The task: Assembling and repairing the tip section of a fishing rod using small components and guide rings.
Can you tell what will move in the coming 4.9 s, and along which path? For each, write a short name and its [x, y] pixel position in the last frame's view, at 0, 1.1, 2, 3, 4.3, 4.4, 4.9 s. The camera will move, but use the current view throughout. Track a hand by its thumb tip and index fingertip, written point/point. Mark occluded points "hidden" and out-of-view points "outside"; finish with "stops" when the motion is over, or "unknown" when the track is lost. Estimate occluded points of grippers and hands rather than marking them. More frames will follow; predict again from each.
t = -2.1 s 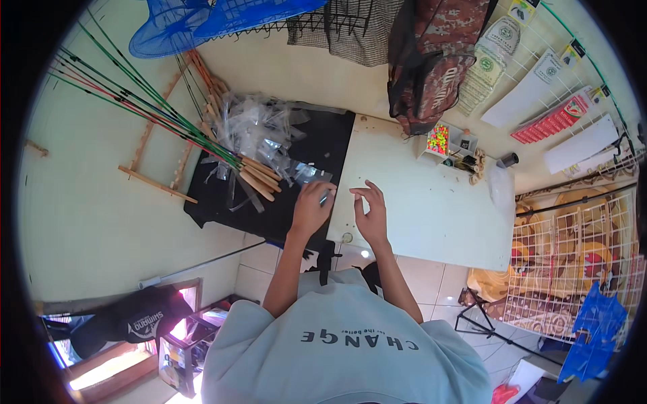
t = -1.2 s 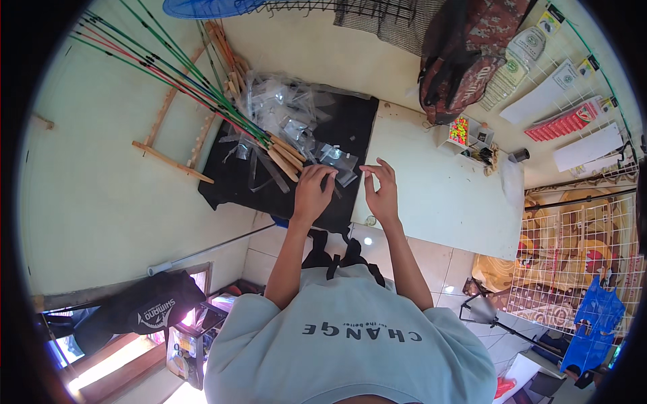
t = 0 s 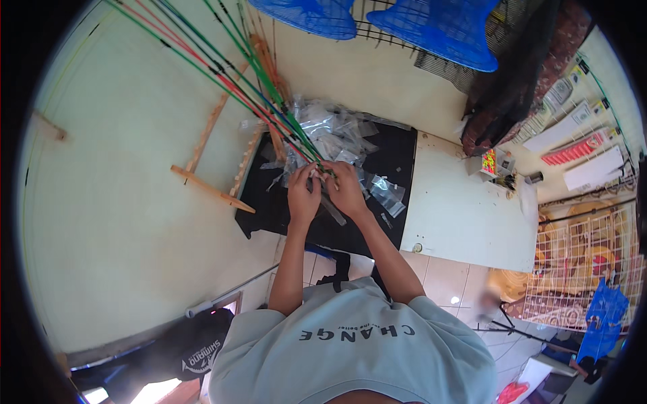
green fishing rod with wooden handle: [290, 118] [303, 114] [341, 113] [461, 117] [511, 134] [510, 134] [505, 136]
left hand: [314, 175]/[315, 163] [327, 176]/[327, 169] [362, 177]/[361, 169] [481, 202]/[484, 197] [523, 191]/[525, 186] stops
right hand: [328, 178]/[324, 165] [334, 181]/[336, 172] [368, 186]/[370, 178] [480, 209]/[483, 203] [522, 197]/[523, 192] stops

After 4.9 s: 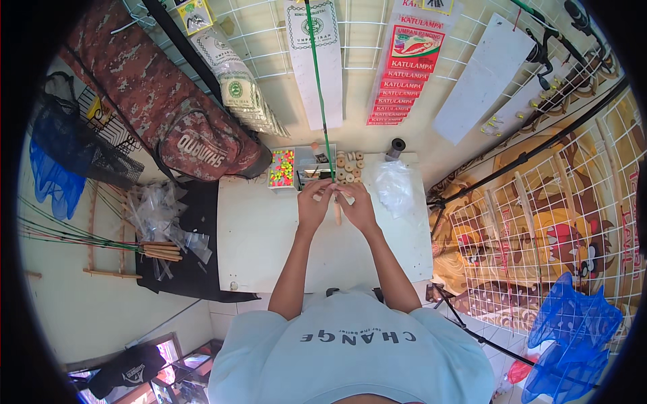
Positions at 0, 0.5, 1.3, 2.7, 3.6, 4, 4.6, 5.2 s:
green fishing rod with wooden handle: [323, 118] [306, 126] [292, 128] [309, 129] stops
left hand: [333, 187]/[332, 180] [321, 189]/[319, 183] [316, 192]/[308, 184] [325, 198]/[318, 187] [351, 205]/[348, 195] [347, 206]/[344, 193] [355, 206]/[350, 191] [359, 208]/[354, 195]
right hand: [336, 195]/[335, 187] [327, 197]/[323, 189] [335, 201]/[332, 194] [333, 203]/[330, 194] [360, 204]/[359, 194] [355, 200]/[350, 187] [359, 201]/[358, 193] [365, 206]/[365, 201]

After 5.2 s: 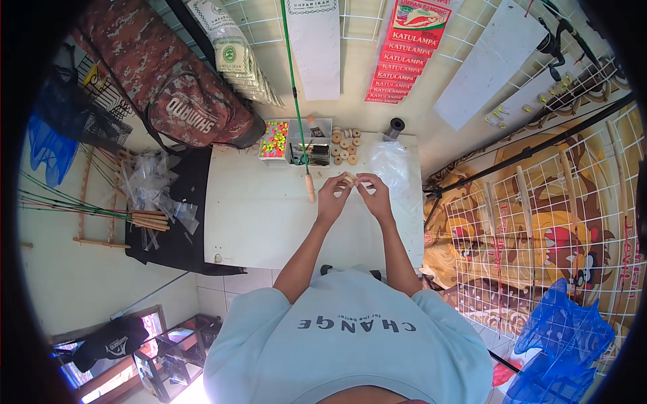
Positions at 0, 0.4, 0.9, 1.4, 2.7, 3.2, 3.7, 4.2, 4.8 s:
thin rubber band: hidden [354, 181] [357, 181] [362, 180] [365, 184] [360, 196] stops
left hand: [351, 187]/[347, 173] [351, 188]/[346, 174] [348, 191]/[345, 177] [351, 197]/[351, 182] [344, 184]/[341, 170] [345, 187]/[340, 169] [347, 190]/[347, 172] [346, 188]/[349, 172] [341, 178]/[345, 168]
right hand: [357, 184]/[357, 180] [356, 187]/[357, 183] [363, 185]/[366, 182] [369, 181]/[371, 178] [371, 181]/[368, 175] [358, 182]/[356, 174] [354, 181]/[353, 178] [360, 176]/[360, 173] [360, 181]/[353, 177]

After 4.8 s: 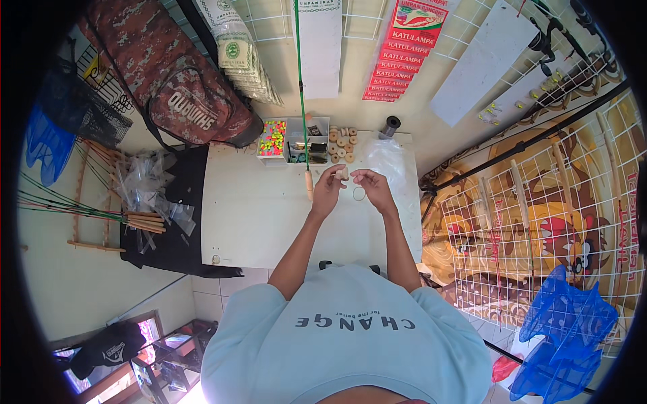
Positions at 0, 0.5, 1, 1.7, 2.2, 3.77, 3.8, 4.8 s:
left hand: [339, 175]/[343, 166] [340, 177]/[341, 165] [342, 178]/[339, 167] [342, 186]/[340, 176] [338, 180]/[334, 173] [338, 191]/[335, 175] [338, 191]/[336, 175] [345, 163]/[344, 155]
right hand: [359, 179]/[351, 175] [357, 178]/[354, 171] [365, 172]/[364, 166] [378, 163]/[376, 158] [390, 158]/[388, 155] [380, 150]/[378, 145] [381, 150]/[379, 145] [349, 157]/[347, 146]

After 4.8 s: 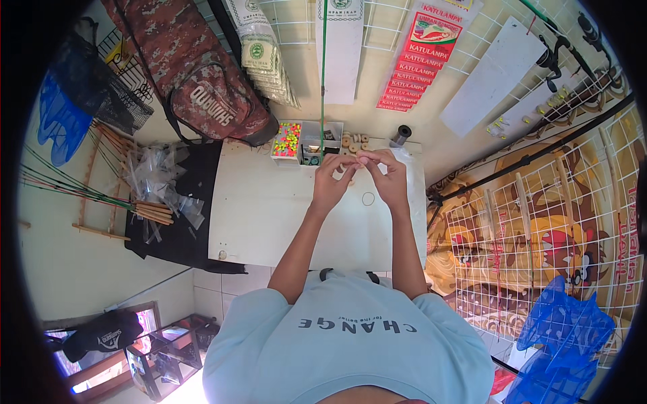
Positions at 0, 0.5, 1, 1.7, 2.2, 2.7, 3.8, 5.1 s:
green fishing rod with wooden handle: [322, 91] [322, 91] [322, 91] [317, 93] [312, 87] [303, 89] [306, 94] [313, 97]
left hand: [357, 167]/[356, 159] [339, 166]/[340, 162] [324, 137]/[320, 128] [325, 118]/[326, 108] [324, 108]/[322, 96] [319, 109]/[316, 99] [321, 111]/[319, 100] [325, 115]/[323, 103]
right hand: [362, 162]/[361, 151] [346, 152]/[347, 146] [339, 132]/[341, 129] [339, 113]/[341, 108] [332, 108]/[334, 105] [327, 111]/[329, 108] [333, 118]/[332, 109] [335, 118]/[334, 108]

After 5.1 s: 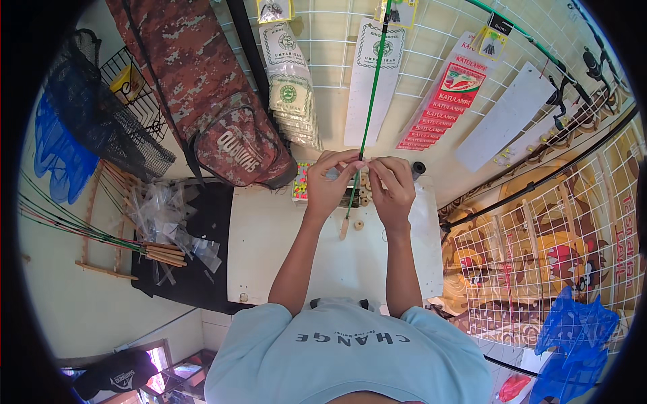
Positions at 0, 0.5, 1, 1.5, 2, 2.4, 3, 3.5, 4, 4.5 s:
green fishing rod with wooden handle: [361, 155] [362, 155] [364, 157] [362, 153] [357, 142] [362, 140] [366, 133] [369, 123] [372, 114] [374, 106]
left hand: [360, 165]/[357, 152] [362, 165]/[358, 153] [360, 164]/[354, 156] [358, 161]/[355, 155] [360, 152]/[358, 145] [362, 142]/[360, 135] [368, 116]/[366, 108] [383, 82]/[381, 74] [388, 63]/[385, 54] [387, 50]/[384, 46]
right hand: [371, 169]/[373, 161] [370, 169]/[372, 161] [374, 167]/[377, 163] [368, 165]/[372, 158] [362, 160]/[366, 147] [361, 150]/[365, 140] [371, 122]/[375, 114] [386, 91]/[391, 83] [392, 70]/[400, 63] [395, 62]/[401, 52]

